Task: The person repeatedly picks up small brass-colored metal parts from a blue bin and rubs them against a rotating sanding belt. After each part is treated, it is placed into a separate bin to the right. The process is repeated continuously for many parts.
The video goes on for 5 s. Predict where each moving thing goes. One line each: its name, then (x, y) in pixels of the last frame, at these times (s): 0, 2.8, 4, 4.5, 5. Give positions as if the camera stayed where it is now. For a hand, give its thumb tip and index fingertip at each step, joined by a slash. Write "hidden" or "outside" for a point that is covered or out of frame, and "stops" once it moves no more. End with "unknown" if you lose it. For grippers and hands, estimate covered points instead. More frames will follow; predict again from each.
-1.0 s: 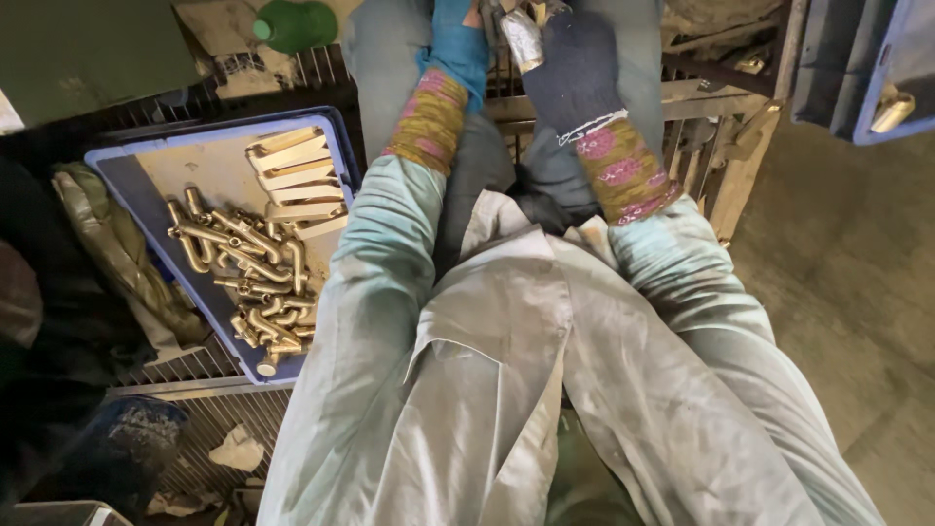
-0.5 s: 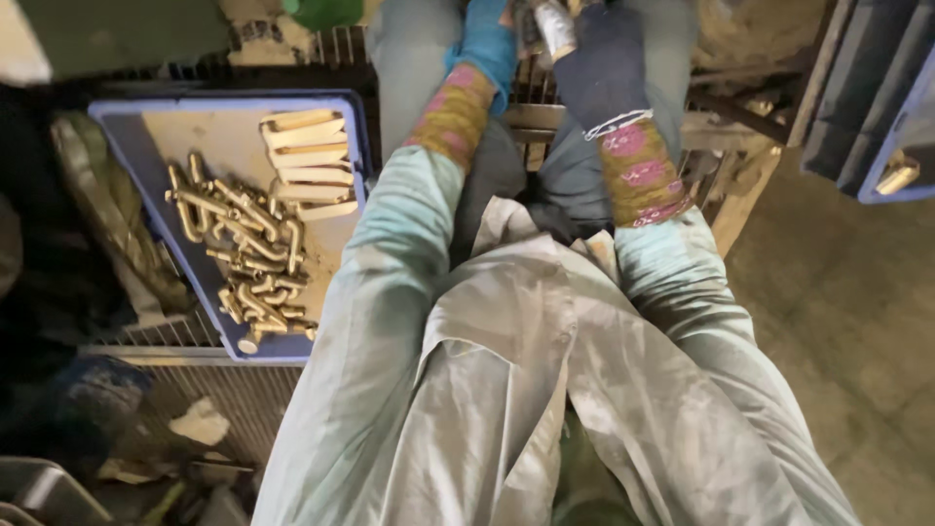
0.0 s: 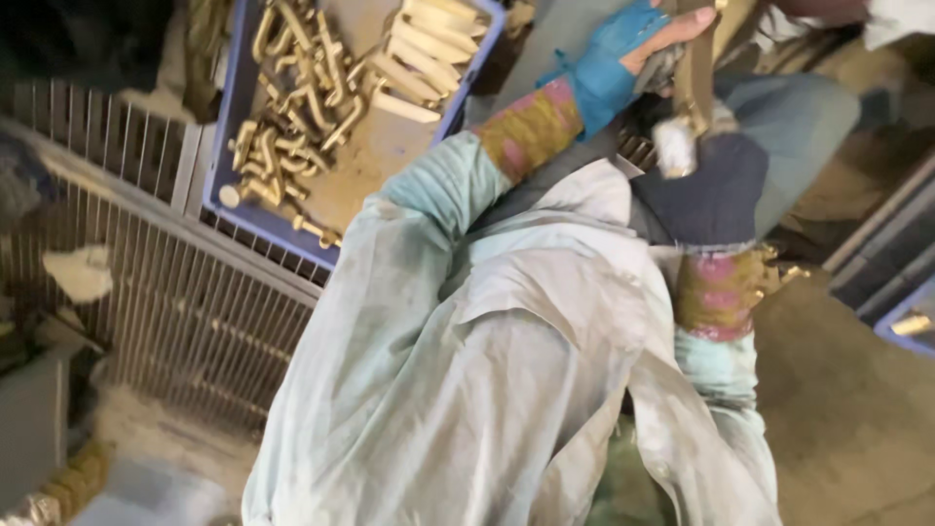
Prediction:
flat brass lever handle: (697, 66) hidden hidden (396, 118) (396, 118)
flat brass lever handle: hidden outside (711, 80) (725, 33) (737, 17)
left hand: (668, 58)/(699, 20) (645, 76)/(664, 36) (663, 26)/(677, 10) unknown
right hand: (668, 139)/(684, 117) outside (705, 132)/(733, 116) (709, 66)/(733, 72) (714, 42)/(742, 46)

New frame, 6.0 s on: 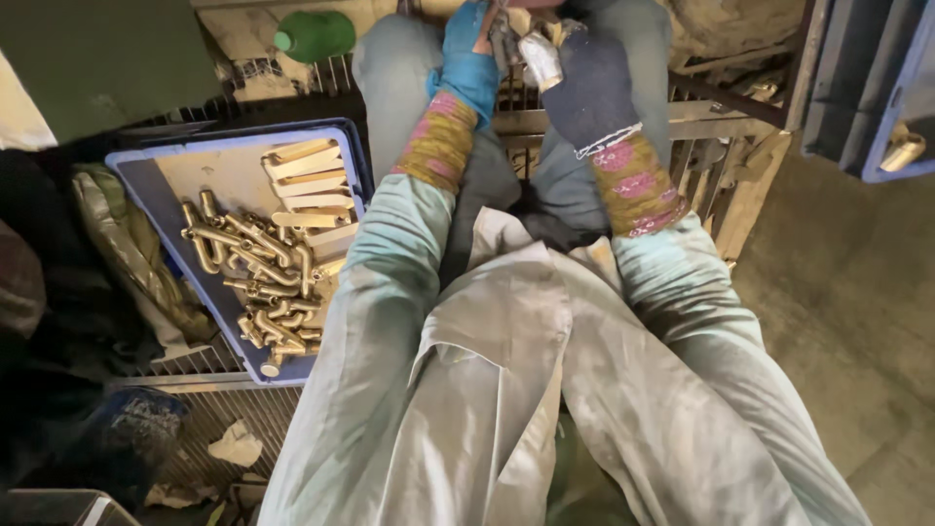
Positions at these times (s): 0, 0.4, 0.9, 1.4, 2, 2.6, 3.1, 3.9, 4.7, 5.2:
flat brass lever handle: (523, 20) (548, 68) (561, 148) (540, 33) (529, 28) (517, 22) (563, 125) (556, 101) (523, 25) (522, 18)
left hand: (492, 21)/outside (503, 39)/(516, 20) (497, 98)/(512, 76) (499, 3)/(510, 6) (502, 26)/(506, 9) outside/(503, 14) (503, 98)/(493, 51) (492, 67)/(500, 46) outside/(494, 1) outside/(487, 13)
right hand: (529, 52)/(553, 48) (554, 137)/(570, 134) (574, 219)/(589, 184) (538, 73)/(566, 55) (528, 52)/(551, 49) (534, 68)/(558, 50) (597, 183)/(602, 142) (564, 163)/(579, 125) (525, 74)/(551, 59) (523, 53)/(553, 51)

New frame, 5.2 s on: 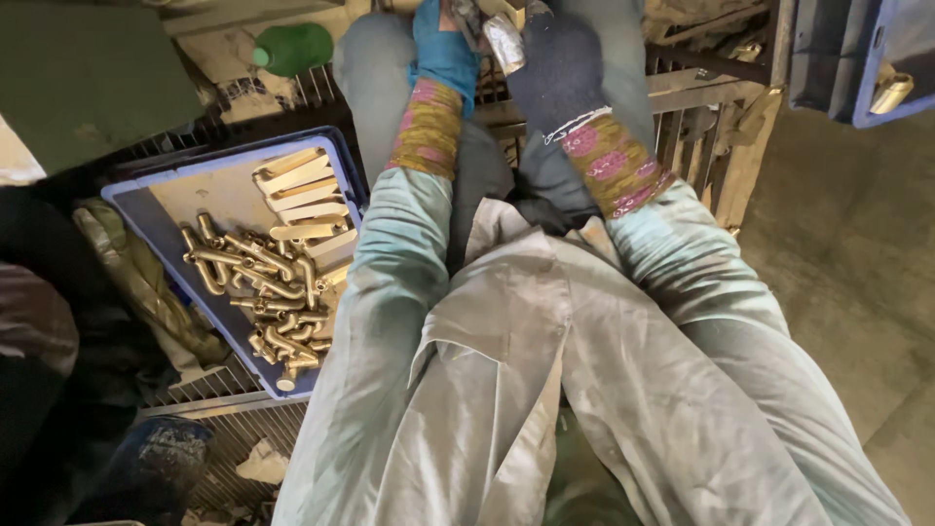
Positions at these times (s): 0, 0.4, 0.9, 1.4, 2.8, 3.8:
flat brass lever handle: (500, 7) (491, 15) (492, 18) (506, 40) (505, 8) (478, 21)
left hand: outside/(464, 7) outside/(455, 16) outside/(460, 8) (457, 9)/outside outside unknown
right hand: (503, 41)/(533, 37) (496, 42)/(526, 37) (497, 48)/(526, 39) (516, 113)/(534, 84) (502, 56)/(524, 47) (498, 59)/(518, 48)

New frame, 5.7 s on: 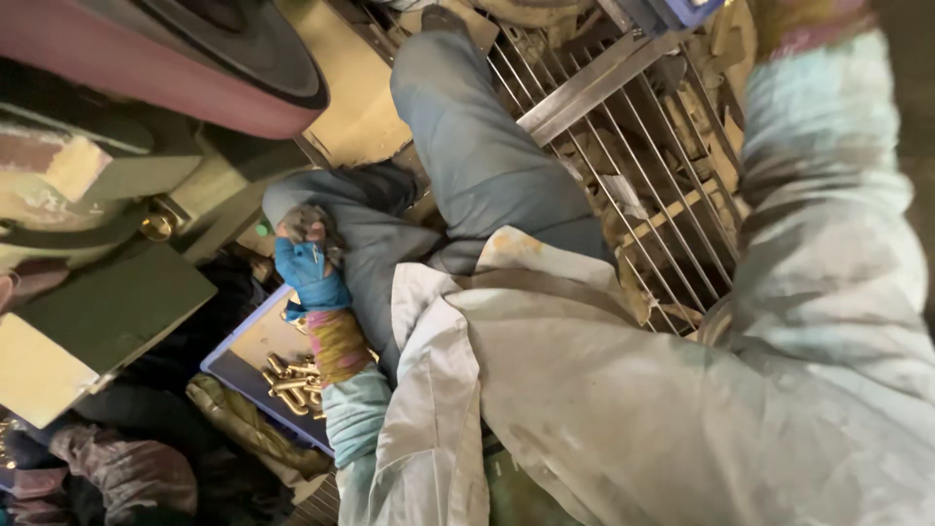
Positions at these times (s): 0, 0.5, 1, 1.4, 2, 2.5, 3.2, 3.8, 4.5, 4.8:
flat brass lever handle: hidden hidden hidden (369, 203) (374, 190) (357, 116) (345, 120) (350, 126) (351, 117) (358, 150)
left hand: (302, 225)/(305, 226) (320, 209)/(313, 207) (319, 212)/(321, 193) (298, 246)/(318, 202) (326, 180)/(320, 156) (324, 121)/(334, 114) (329, 132)/(329, 121) (334, 125)/(330, 111) (340, 127)/(336, 112) (327, 148)/(331, 134)

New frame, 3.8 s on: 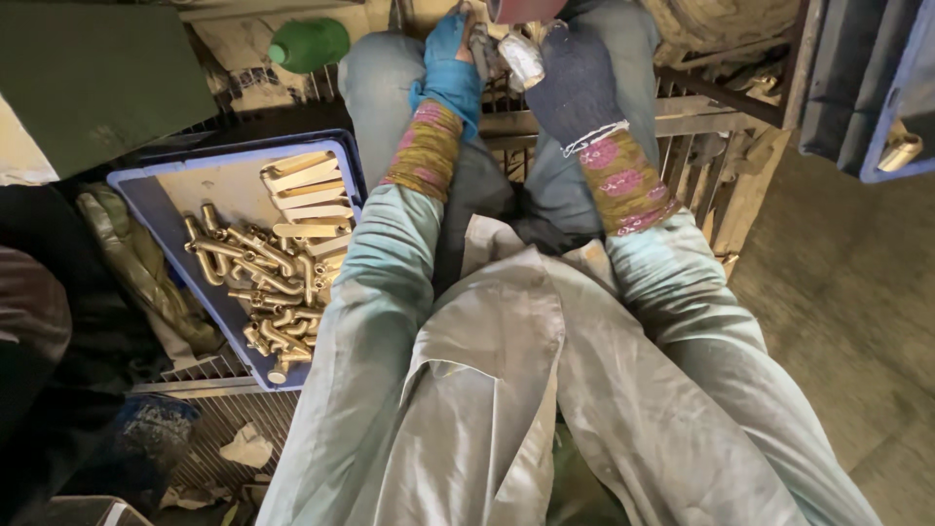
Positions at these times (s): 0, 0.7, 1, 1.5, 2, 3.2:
flat brass lever handle: (504, 29) (518, 23) (534, 73) (555, 158) (520, 26) hidden
left hand: (471, 10)/outside (481, 19)/outside (491, 43)/(501, 30) (495, 113)/(507, 66) outside outside/(488, 5)
right hand: (520, 62)/(547, 41) (524, 66)/(551, 49) (546, 148)/(561, 124) (564, 224)/(575, 192) (517, 59)/(544, 55) (526, 63)/(542, 34)

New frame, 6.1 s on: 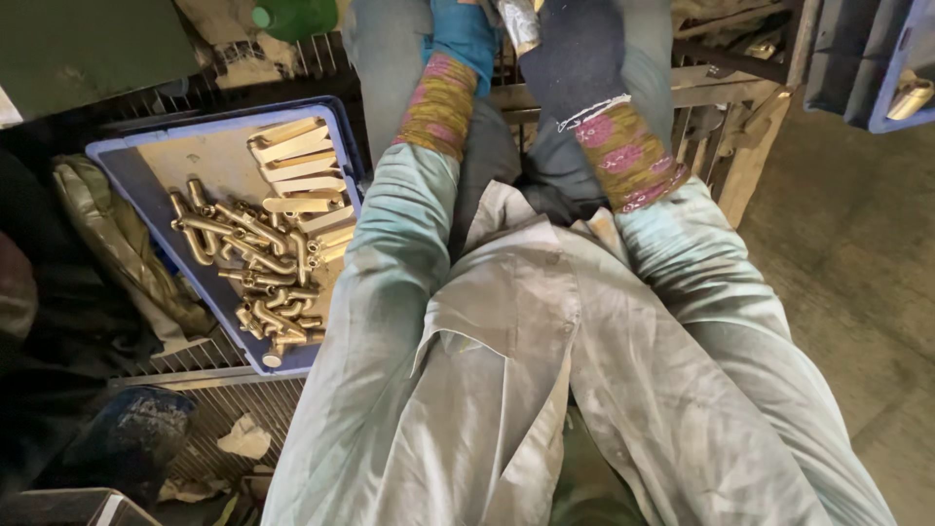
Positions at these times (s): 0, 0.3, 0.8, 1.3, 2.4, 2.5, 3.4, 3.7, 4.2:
flat brass lever handle: (526, 6) (529, 1) outside outside (559, 84) (550, 45) (526, 2) (522, 0) hidden
right hand: (520, 29)/(544, 25) (510, 6)/(551, 18) (512, 7)/(544, 14) (523, 37)/(551, 22) (552, 167)/(581, 113) (543, 124)/(574, 96) (505, 17)/(542, 21) (506, 19)/(537, 23) (525, 10)/(546, 10)

